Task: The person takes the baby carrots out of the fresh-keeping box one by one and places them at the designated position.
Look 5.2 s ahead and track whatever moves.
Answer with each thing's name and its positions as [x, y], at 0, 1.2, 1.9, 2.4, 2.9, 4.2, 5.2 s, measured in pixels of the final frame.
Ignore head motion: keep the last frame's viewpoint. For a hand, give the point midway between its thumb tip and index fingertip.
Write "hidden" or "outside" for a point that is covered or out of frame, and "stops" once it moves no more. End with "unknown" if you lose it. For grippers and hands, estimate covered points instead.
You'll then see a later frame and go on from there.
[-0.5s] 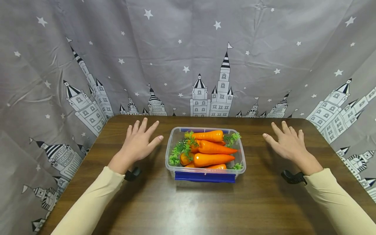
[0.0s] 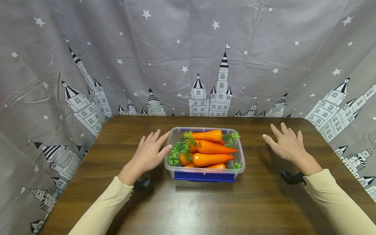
orange carrot with green top: [213, 148] [213, 148] [213, 148] [213, 148] [213, 148] [210, 150] [221, 128]

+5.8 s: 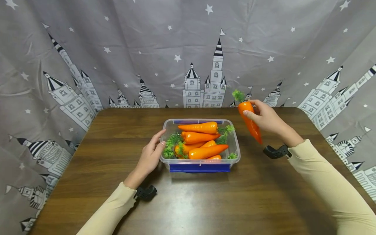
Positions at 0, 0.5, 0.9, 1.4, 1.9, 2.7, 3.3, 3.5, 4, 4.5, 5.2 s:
orange carrot with green top: [250, 121] [255, 138] [253, 144] [248, 145] [246, 145] [245, 144] stops
right hand: [238, 108] [245, 124] [243, 131] [240, 133] [237, 132] [237, 132] [242, 126] [243, 120] [233, 113] [211, 123] [194, 138]

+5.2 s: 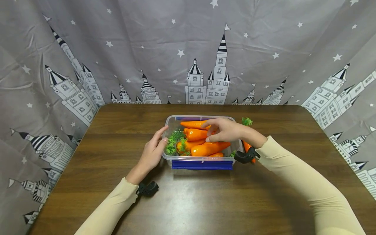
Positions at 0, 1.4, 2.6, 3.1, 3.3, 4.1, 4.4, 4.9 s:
orange carrot with green top: [209, 149] [200, 153] [215, 133] [237, 127] [247, 126] [268, 136] [265, 140] [261, 141]
right hand: [196, 135] [187, 152] [204, 124] [225, 117] [236, 115] [256, 126] [255, 130] [250, 131]

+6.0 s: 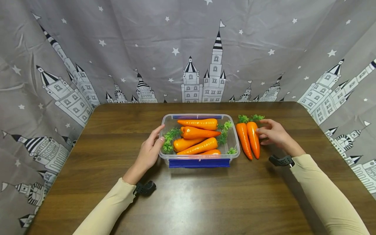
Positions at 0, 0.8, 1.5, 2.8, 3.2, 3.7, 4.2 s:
right hand: [251, 125] [246, 108] [208, 106] [192, 122] [191, 124] [191, 128] [188, 127]

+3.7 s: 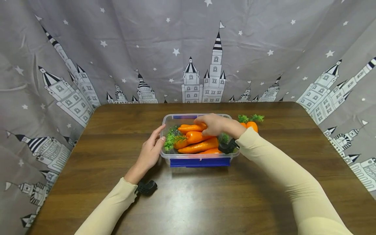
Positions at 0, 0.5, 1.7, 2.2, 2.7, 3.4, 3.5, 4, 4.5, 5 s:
light orange carrot with green top: [198, 129] [197, 127] [213, 134] [216, 128] [228, 121] [260, 127] [264, 129] [267, 137] [264, 140] [263, 140]
right hand: [191, 128] [188, 127] [201, 130] [206, 122] [220, 115] [252, 120] [255, 122] [260, 131] [256, 134] [255, 134]

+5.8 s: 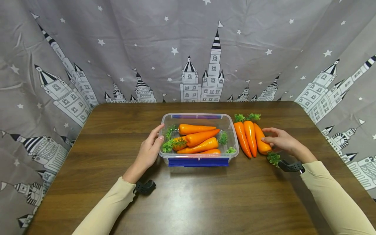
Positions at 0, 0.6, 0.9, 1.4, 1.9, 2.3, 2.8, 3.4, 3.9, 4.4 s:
right hand: [254, 135] [255, 137] [255, 137] [257, 135] [257, 135] [254, 136] [255, 135] [254, 114] [219, 110] [197, 117]

